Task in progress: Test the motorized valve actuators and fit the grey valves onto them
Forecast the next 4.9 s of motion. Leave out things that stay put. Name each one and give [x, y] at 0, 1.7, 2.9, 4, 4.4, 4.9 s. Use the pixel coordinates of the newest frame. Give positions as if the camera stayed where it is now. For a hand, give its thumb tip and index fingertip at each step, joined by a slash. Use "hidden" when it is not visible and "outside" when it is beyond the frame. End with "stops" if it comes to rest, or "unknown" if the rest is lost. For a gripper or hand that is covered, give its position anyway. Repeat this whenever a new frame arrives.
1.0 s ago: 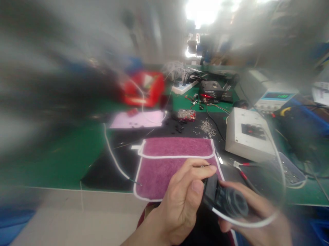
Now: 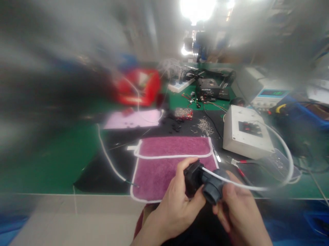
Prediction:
black valve actuator with white cable: [193, 178] [206, 197] [206, 182] [191, 167] [186, 165] [185, 164]
grey plastic valve: [214, 188] [227, 214] [210, 171] [194, 156] [191, 153] [194, 155]
left hand: [203, 187]/[193, 160] [211, 204]/[204, 176] [205, 164]/[207, 162] [188, 153]/[193, 156] [182, 152]/[188, 154] [183, 154]/[187, 154]
right hand: [223, 180]/[218, 192] [223, 198]/[221, 192] [279, 163]/[272, 163] [218, 172]/[213, 173] [214, 176]/[212, 172] [214, 175]/[211, 173]

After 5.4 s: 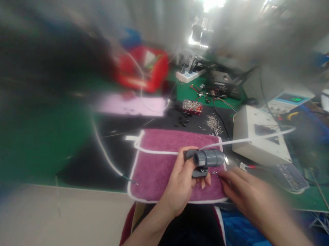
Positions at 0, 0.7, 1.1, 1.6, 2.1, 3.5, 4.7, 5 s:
black valve actuator with white cable: [195, 165] [195, 165] [192, 163] [192, 161] [194, 163] [195, 167] [197, 172] [206, 181]
grey plastic valve: [209, 159] [209, 158] [209, 160] [209, 158] [208, 158] [215, 168] [216, 186] [228, 203]
left hand: [195, 155]/[197, 153] [197, 156]/[197, 152] [196, 157]/[196, 152] [195, 156]/[195, 152] [195, 155]/[197, 153] [211, 176]/[203, 156] [219, 202]/[204, 162] [226, 216]/[216, 172]
right hand: [226, 181]/[219, 176] [222, 185]/[216, 182] [209, 182]/[205, 177] [213, 182]/[207, 176] [222, 179]/[221, 175] [222, 175]/[225, 162] [230, 173]/[227, 179] [228, 179]/[230, 187]

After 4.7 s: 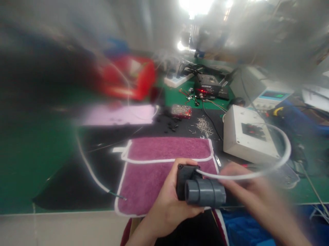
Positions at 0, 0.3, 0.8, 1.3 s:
black valve actuator with white cable: [186, 180] [195, 189] [189, 183] [184, 174]
grey plastic valve: [205, 193] [217, 211] [210, 199] [189, 184]
left hand: [208, 210]/[193, 168] [215, 226]/[205, 179] [209, 216]/[199, 172] [197, 204]/[192, 166]
right hand: [219, 178]/[217, 183] [215, 185]/[219, 193] [208, 177]/[214, 176] [208, 177]/[204, 178]

